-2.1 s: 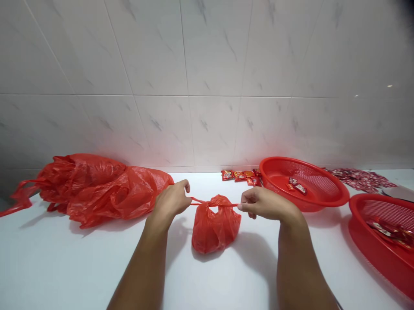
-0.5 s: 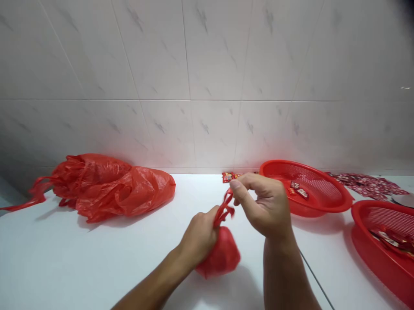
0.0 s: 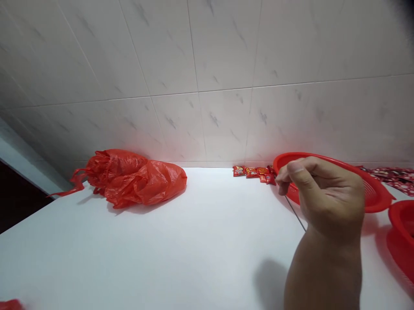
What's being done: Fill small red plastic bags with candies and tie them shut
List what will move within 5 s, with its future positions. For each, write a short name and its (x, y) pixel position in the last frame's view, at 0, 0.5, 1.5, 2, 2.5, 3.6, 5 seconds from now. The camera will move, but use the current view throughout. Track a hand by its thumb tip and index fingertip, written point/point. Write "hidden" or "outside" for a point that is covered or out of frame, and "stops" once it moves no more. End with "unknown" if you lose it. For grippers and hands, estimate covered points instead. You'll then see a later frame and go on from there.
small red plastic bag: hidden hidden (135, 205) (101, 163) (169, 229) (204, 243) (228, 212)
loose bunch of red plastic bags: (148, 183) (148, 183) (165, 188) (110, 211) stops
right hand: (286, 164)/(286, 183) (270, 172)/(270, 190) (283, 192)/(281, 202) (263, 205)/(259, 206) (254, 210)/(247, 205) (229, 233)/(227, 211) (259, 209)/(254, 205)

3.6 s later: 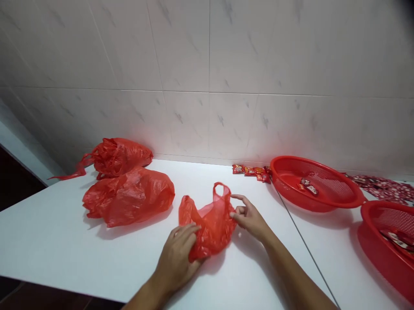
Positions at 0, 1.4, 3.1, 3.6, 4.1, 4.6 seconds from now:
small red plastic bag: (208, 226) (229, 202) (234, 204) (232, 216) (223, 211) (233, 208)
left hand: (198, 250)/(200, 235) (208, 201)/(207, 193) (230, 213)/(225, 222) (228, 228)/(225, 202) (222, 229)/(218, 215) (227, 227)/(225, 213)
right hand: (230, 217)/(229, 201) (257, 199)/(252, 196) (244, 210)/(246, 205) (248, 208)/(247, 202) (225, 230)/(221, 217) (235, 221)/(227, 220)

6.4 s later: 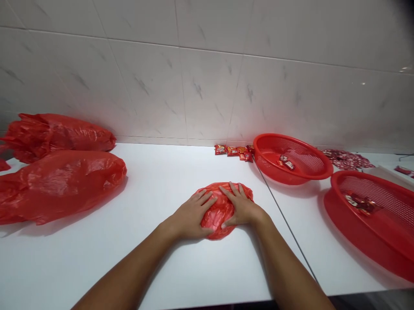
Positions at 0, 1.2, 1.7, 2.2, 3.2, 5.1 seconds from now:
small red plastic bag: (220, 210) (221, 220) (215, 223) (205, 213) (202, 203) (201, 211)
red plastic colander basket: (375, 215) hidden hidden (238, 148) (207, 141) (413, 194)
handful of wrapped candies: (362, 203) (362, 203) (285, 179) (219, 157) (200, 172) (195, 194)
left hand: (213, 230)/(219, 199) (202, 247)/(210, 206) (194, 247)/(206, 210) (175, 229)/(195, 207) (183, 204)/(188, 192) (174, 209)/(184, 197)

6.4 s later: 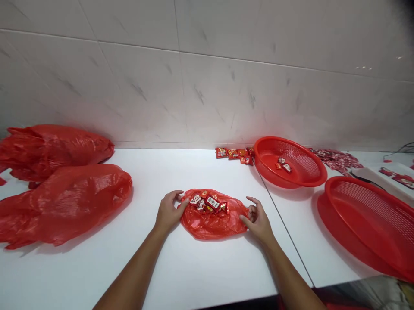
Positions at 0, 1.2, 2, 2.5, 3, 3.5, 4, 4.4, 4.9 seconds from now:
small red plastic bag: (214, 217) (201, 203) (217, 207) (207, 202) (235, 188) (227, 205) (235, 197) (229, 196) (219, 193)
handful of wrapped candies: (208, 205) (198, 204) hidden hidden (240, 178) hidden hidden hidden hidden
left hand: (186, 198)/(182, 193) (164, 191)/(164, 195) (148, 178)/(146, 174) (169, 162)/(160, 152) (188, 158)/(183, 155) (227, 185)/(239, 181) (224, 184)/(226, 178) (220, 188)/(231, 172) (218, 170)/(221, 178)

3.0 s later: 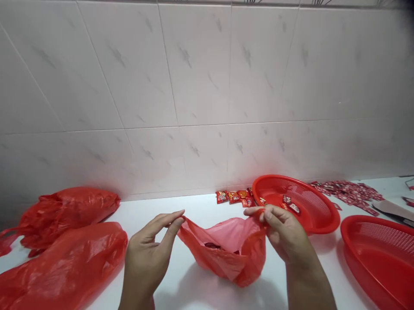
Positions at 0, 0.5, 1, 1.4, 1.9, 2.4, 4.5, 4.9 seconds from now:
small red plastic bag: (228, 252) (222, 275) (231, 264) (227, 262) (214, 258) (204, 247) hidden hidden
loose bunch of red plastic bags: (68, 269) (68, 269) (68, 269) (68, 269) (68, 269) (68, 269) hidden (132, 268)
left hand: (183, 220)/(180, 216) (221, 247)/(232, 243) (220, 245)/(222, 237) (218, 250)/(229, 228) (212, 229)/(218, 237) (179, 228)/(176, 242) unknown
right hand: (263, 212)/(261, 223) (214, 262)/(213, 262) (225, 223)/(220, 242) (226, 246)/(217, 249) (213, 242)/(203, 235) (232, 222)/(240, 242) (205, 302)/(201, 289) (211, 297)/(205, 283)

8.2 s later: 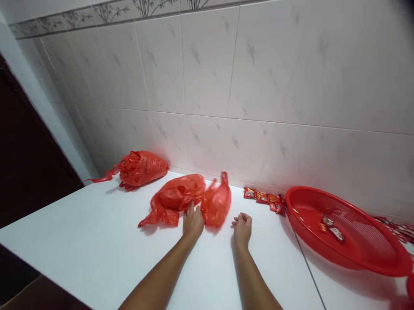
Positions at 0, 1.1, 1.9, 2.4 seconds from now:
small red plastic bag: (217, 204) (238, 212) (220, 214) (220, 234)
loose bunch of red plastic bags: (175, 200) (168, 192) stops
left hand: (199, 214)/(204, 210) (214, 219)/(213, 220) (230, 229)/(230, 214) (245, 271)/(241, 238)
right hand: (240, 214)/(241, 214) (252, 227)/(251, 222) (241, 225)/(239, 215) (238, 226)/(235, 212)

